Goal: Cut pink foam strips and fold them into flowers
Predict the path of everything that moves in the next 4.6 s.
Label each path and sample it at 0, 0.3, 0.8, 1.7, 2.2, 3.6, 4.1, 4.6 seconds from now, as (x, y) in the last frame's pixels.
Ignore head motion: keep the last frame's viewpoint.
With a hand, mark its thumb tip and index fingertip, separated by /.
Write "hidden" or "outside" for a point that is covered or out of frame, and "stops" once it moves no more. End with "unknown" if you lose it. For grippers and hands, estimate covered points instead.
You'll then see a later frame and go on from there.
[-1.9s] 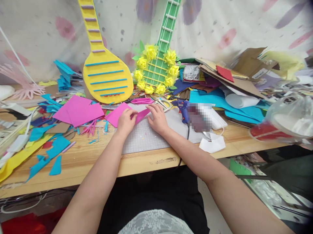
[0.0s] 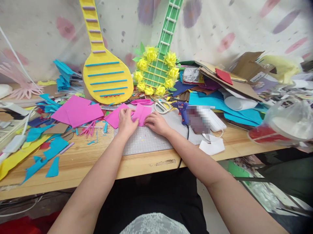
left hand: (137, 119)/(135, 112) (137, 124)/(139, 117) (138, 123)/(139, 119) (140, 122)/(141, 120) (142, 122)/(141, 120) (130, 125)/(137, 118) (145, 124)/(144, 124) (144, 121)/(145, 122)
right hand: (145, 124)/(143, 124) (144, 121)/(143, 121) (143, 120)/(143, 116) (143, 119)/(143, 120) (145, 120)/(143, 119) (146, 118)/(145, 117) (151, 118)/(149, 116) (150, 120)/(147, 116)

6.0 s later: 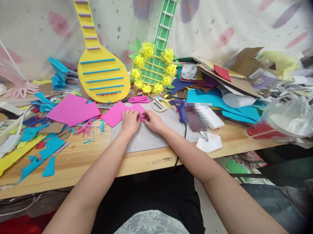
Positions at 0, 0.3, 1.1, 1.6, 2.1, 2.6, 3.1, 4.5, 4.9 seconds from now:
left hand: (140, 118)/(140, 118) (139, 118)/(139, 119) (141, 119)/(138, 118) (131, 118)/(131, 113) (138, 119)/(138, 118) (139, 119)/(139, 116) (138, 120)/(140, 120) (141, 120)/(140, 118) (141, 120)/(140, 118)

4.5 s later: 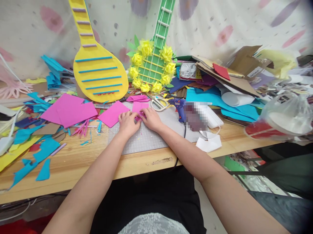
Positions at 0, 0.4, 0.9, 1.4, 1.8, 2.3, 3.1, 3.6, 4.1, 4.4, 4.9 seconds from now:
pink folded paper piece: (139, 110) (140, 109) (140, 110) (139, 110) (139, 112) (140, 111) (140, 113) (141, 114) (137, 116) (137, 118) (140, 122)
left hand: (140, 120)/(139, 118) (139, 120)/(139, 117) (139, 120)/(139, 118) (142, 118)/(139, 117) (138, 122)/(139, 117) (132, 120)/(135, 115) (134, 120)/(135, 112) (134, 118)/(134, 109) (124, 113)/(127, 108) (131, 116)/(126, 115) (134, 117)/(131, 113)
right hand: (140, 115)/(140, 113) (141, 116)/(140, 113) (150, 113)/(146, 108) (145, 116)/(141, 112) (144, 116)/(142, 112) (152, 117)/(145, 111) (149, 117)/(143, 112) (150, 116)/(146, 109) (149, 118)/(143, 112) (147, 117)/(143, 114) (147, 117)/(145, 109)

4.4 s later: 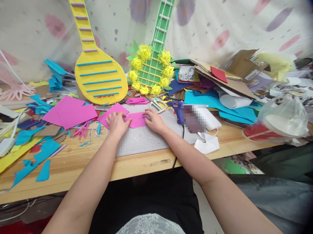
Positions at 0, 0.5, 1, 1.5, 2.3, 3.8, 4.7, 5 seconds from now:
pink folded paper piece: (136, 120) (139, 124) (140, 115) stops
left hand: (131, 118)/(125, 117) (133, 119)/(130, 115) (134, 123)/(139, 117) (138, 124)/(142, 119) (136, 122)/(139, 122) (139, 118)/(138, 120) (139, 118)/(140, 119) (141, 120)/(140, 118)
right hand: (146, 119)/(141, 116) (146, 119)/(144, 111) (148, 113)/(147, 106) (144, 124)/(141, 117) (148, 122)/(141, 113) (146, 119)/(143, 114) stops

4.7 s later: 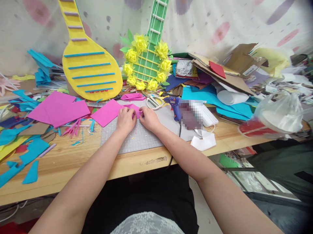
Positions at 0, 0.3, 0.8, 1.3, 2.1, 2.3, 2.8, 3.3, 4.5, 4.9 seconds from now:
left hand: (135, 115)/(136, 116) (137, 117)/(136, 115) (134, 117)/(136, 116) (130, 120)/(136, 116) (125, 113)/(124, 104) (125, 111)/(124, 103) (127, 107)/(120, 102) (127, 115)/(126, 105) (129, 118)/(131, 115) (129, 118)/(131, 115)
right hand: (142, 116)/(138, 112) (141, 116)/(138, 112) (141, 116)/(139, 111) (145, 116)/(139, 111) (142, 115)/(139, 105) (144, 114)/(138, 105) (143, 114)/(136, 105) (139, 117)/(135, 118) (136, 115)/(138, 115) (136, 114)/(139, 115)

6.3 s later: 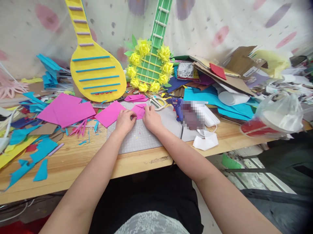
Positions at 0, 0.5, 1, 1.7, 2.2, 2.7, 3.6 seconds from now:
left hand: (135, 117)/(137, 118) (136, 117)/(136, 118) (131, 119)/(136, 117) (130, 117)/(133, 105) (128, 118)/(133, 106) (133, 118)/(136, 109) (130, 116)/(132, 110)

